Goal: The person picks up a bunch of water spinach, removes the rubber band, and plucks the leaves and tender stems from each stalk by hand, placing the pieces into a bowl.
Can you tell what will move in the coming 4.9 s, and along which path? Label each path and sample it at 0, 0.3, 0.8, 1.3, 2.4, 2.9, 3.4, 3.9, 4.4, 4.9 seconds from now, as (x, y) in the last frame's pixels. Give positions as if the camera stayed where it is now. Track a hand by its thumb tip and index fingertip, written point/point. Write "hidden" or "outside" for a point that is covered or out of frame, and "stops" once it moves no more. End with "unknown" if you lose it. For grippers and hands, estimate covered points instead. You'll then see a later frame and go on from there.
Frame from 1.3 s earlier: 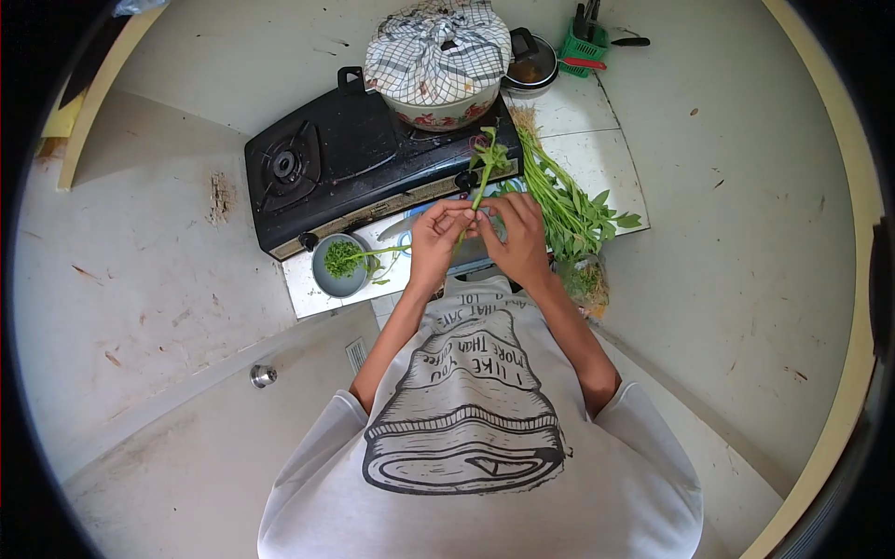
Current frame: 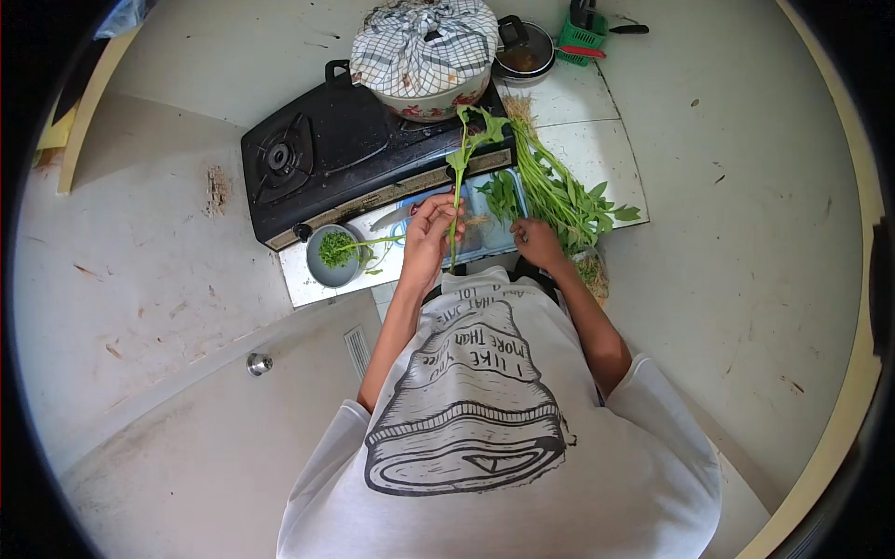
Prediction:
water spinach stalk: (457, 196) (469, 195) (476, 196) (483, 199) (466, 196) (477, 197) (480, 205) (464, 198) (458, 203) (477, 205)
left hand: (453, 209)/(459, 196) (467, 207)/(471, 199) (476, 206)/(474, 198) (483, 208)/(482, 203) (464, 202)/(469, 200) (471, 202)/(475, 200) (478, 209)/(479, 209) (463, 208)/(466, 198) (457, 210)/(461, 202) (475, 219)/(478, 206)
right hand: (519, 236)/(515, 232) (505, 205)/(498, 192) (490, 217)/(493, 206) (487, 218)/(491, 208) (502, 214)/(500, 208) (491, 205)/(491, 188) (491, 213)/(491, 204) (505, 203)/(503, 199) (512, 230)/(513, 219) (492, 205)/(490, 193)

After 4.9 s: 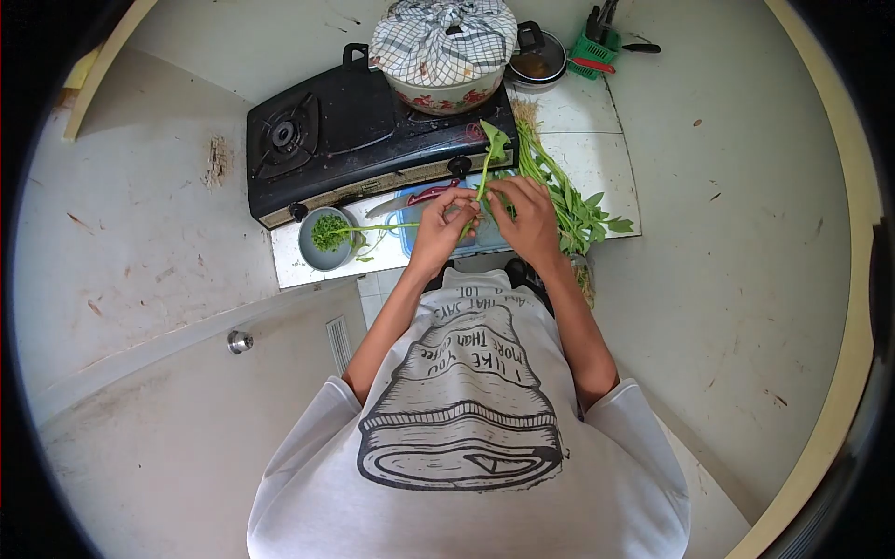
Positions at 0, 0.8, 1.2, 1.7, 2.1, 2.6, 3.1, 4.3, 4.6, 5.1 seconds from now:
water spinach stalk: (480, 196) (460, 203) (453, 205) (458, 212) (452, 221) (437, 207) (431, 186) (446, 196) (452, 197) (475, 194)
left hand: (476, 209)/(479, 198) (457, 214)/(460, 204) (447, 213)/(454, 205) (455, 226)/(458, 220) (444, 234)/(445, 227) (428, 221)/(431, 217) (426, 195)/(436, 191) (439, 201)/(452, 208) (444, 200)/(457, 209) (467, 201)/(478, 209)
right hand: (495, 196)/(493, 185) (505, 212)/(504, 207) (500, 239)/(501, 232) (475, 204)/(471, 188) (467, 218)/(470, 210) (490, 214)/(493, 205) (481, 206)/(483, 197) (465, 193)/(470, 188) (469, 199)/(475, 192) (490, 194)/(495, 185)

